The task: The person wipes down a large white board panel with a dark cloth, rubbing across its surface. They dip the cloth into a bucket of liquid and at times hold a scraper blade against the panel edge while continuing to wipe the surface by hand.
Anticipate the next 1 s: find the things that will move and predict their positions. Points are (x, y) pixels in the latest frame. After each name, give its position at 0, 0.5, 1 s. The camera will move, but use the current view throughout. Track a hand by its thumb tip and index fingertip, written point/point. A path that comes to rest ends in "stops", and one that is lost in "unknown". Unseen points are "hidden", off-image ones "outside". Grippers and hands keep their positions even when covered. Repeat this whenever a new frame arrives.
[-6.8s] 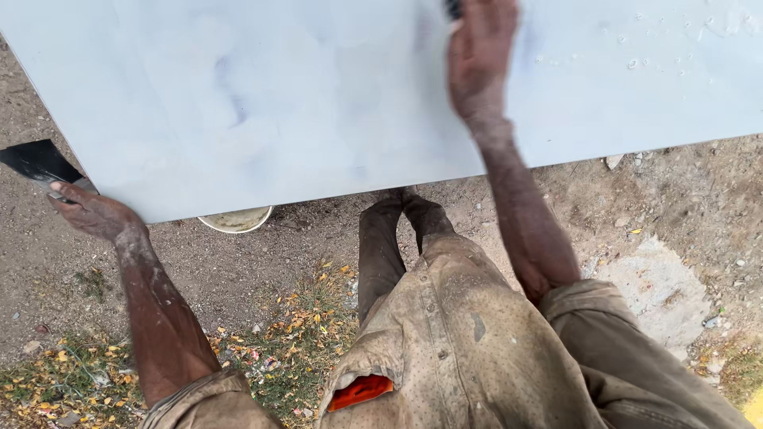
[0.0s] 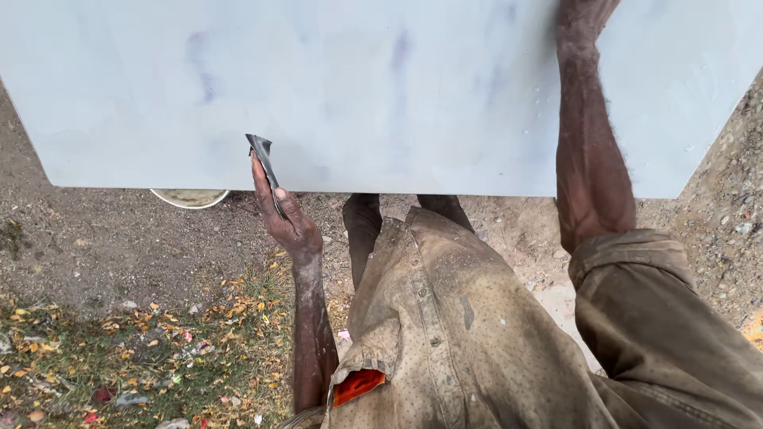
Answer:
thin black scraper blade: (265, 164) (269, 174) (273, 123)
left hand: (280, 195)/(255, 162) (281, 204)/(257, 174) (288, 153)/(246, 122)

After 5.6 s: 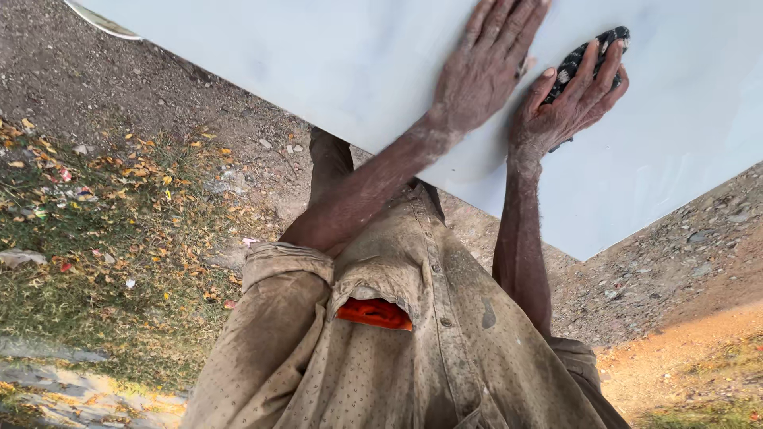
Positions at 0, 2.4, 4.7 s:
dark patterned cloth: (581, 66) (575, 170) (588, 162)
thin black scraper blade: hidden (224, 89) (78, 77)
left hand: (526, 28)/outside (250, 122)/(221, 74) (85, 97)/(48, 44)
right hand: (560, 68)/(598, 40) (575, 161)/(611, 144) (592, 161)/(622, 142)

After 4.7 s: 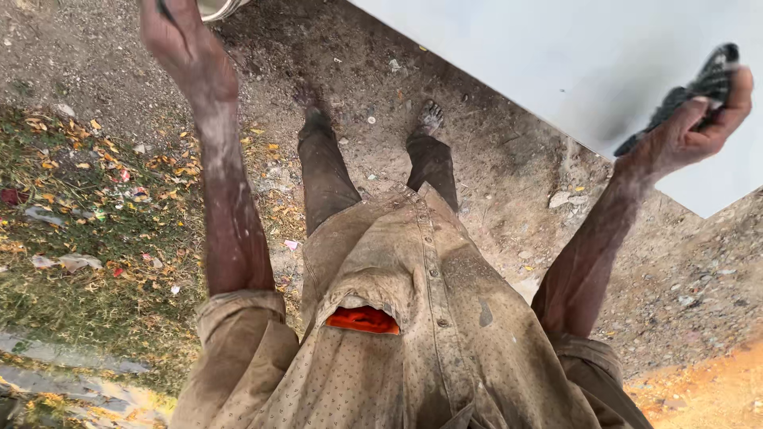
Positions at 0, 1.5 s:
dark patterned cloth: (695, 93) outside
left hand: (170, 27)/outside outside
right hand: (702, 90)/(741, 62) outside

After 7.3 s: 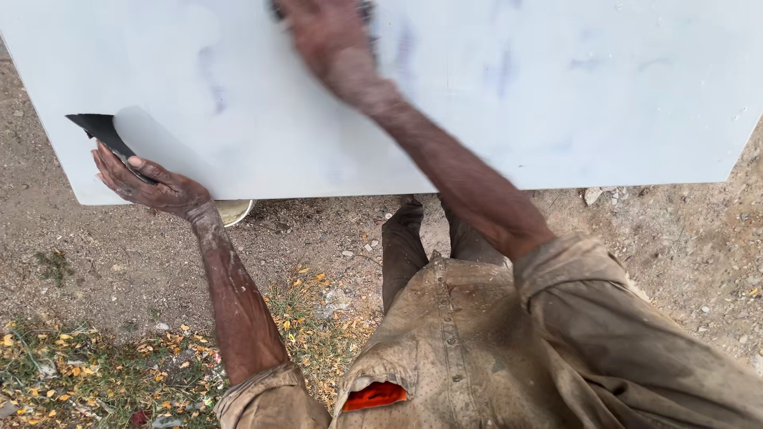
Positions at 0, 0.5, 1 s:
thin black scraper blade: (107, 136) (102, 139) (133, 137)
left hand: (117, 148)/(78, 127) (107, 153)/(66, 132) (135, 144)/(108, 120)

